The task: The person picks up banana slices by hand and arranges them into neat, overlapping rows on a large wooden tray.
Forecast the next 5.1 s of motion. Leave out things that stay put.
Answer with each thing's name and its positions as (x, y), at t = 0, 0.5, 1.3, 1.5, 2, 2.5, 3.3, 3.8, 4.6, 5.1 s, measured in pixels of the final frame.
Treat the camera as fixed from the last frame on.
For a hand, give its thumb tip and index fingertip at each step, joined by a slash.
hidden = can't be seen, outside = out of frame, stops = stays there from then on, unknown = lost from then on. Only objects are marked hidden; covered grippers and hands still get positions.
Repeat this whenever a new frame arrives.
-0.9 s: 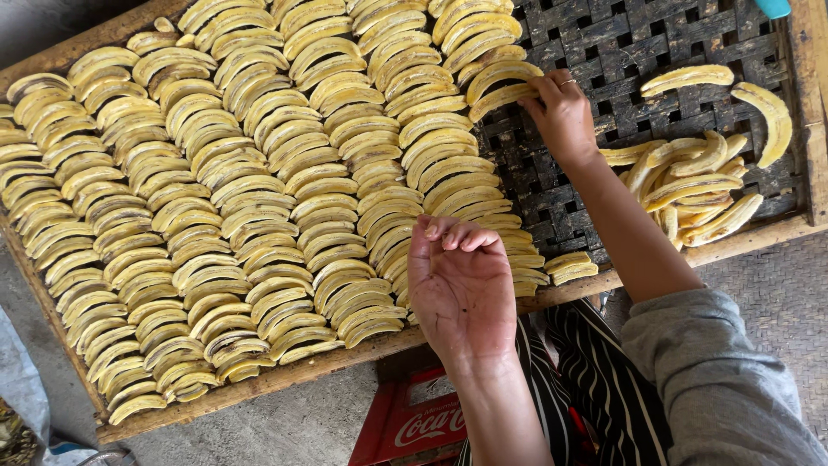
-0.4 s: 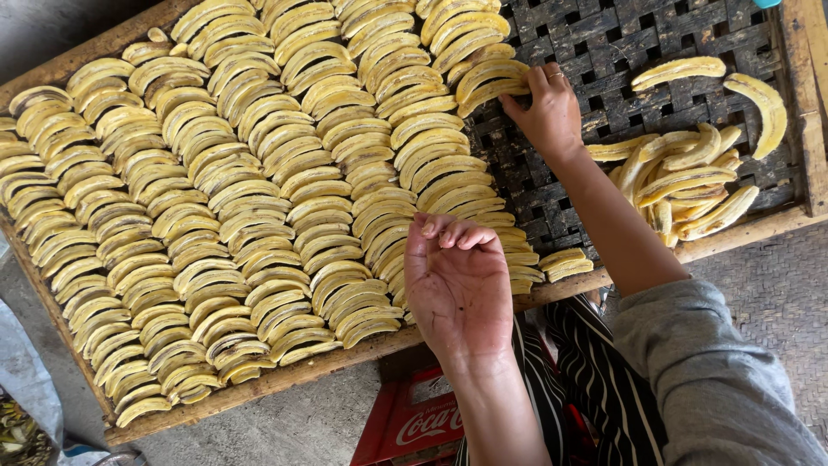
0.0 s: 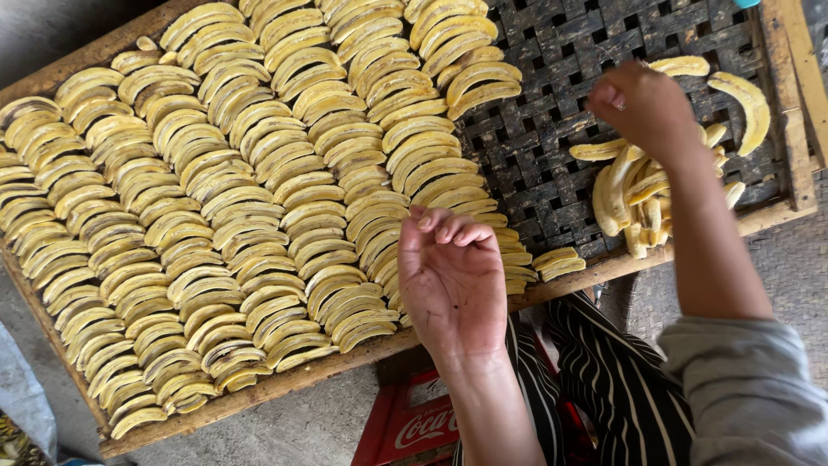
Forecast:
peeled banana slice: (600, 150) (615, 124) (475, 110) (470, 115) (480, 120) stops
curved banana slice: (627, 149) (627, 149) (627, 149) (627, 149) (627, 149) (627, 149) (651, 137) (485, 131) stops
left hand: (405, 222)/(411, 222) (403, 228)/(410, 229) (376, 232)/(382, 231) (383, 232)/(389, 233) (396, 232)/(400, 233) (406, 230)/(410, 230) (410, 228)/(416, 229) (395, 233)/(400, 232) (397, 234)/(401, 233) (403, 235)/(408, 236)
right hand: (585, 110)/(593, 102) (582, 136)/(580, 115) (495, 117)/(510, 98) (495, 117)/(507, 109) (623, 124)/(644, 123) (679, 139)/(700, 125) (672, 128)/(666, 115) (501, 131)/(500, 122) (613, 110)/(622, 109) (651, 150)/(680, 135)

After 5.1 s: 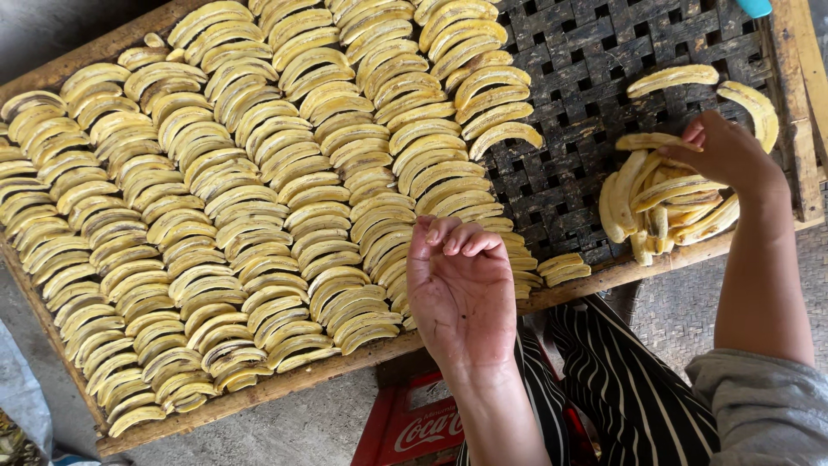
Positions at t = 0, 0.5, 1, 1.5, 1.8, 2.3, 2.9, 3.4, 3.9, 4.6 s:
peeled banana slice: (656, 141) (589, 118) (506, 143) stops
long banana slice: (678, 186) (678, 186) (678, 186) (678, 186) (675, 193) (673, 199) (523, 156) (519, 157) (521, 164) (521, 164)
short browned banana slice: hidden hidden hidden hidden hidden (676, 175) (676, 175) (676, 175) (676, 184) (694, 98)
right hand: (660, 151)/(689, 137) (609, 115)/(602, 111) (514, 154)/(519, 145) (616, 113)/(618, 116) (619, 169)/(647, 159) (691, 201)/(702, 184) (548, 150)/(542, 145) (560, 146)/(578, 138) (669, 198)/(686, 186) (696, 191)/(706, 162)

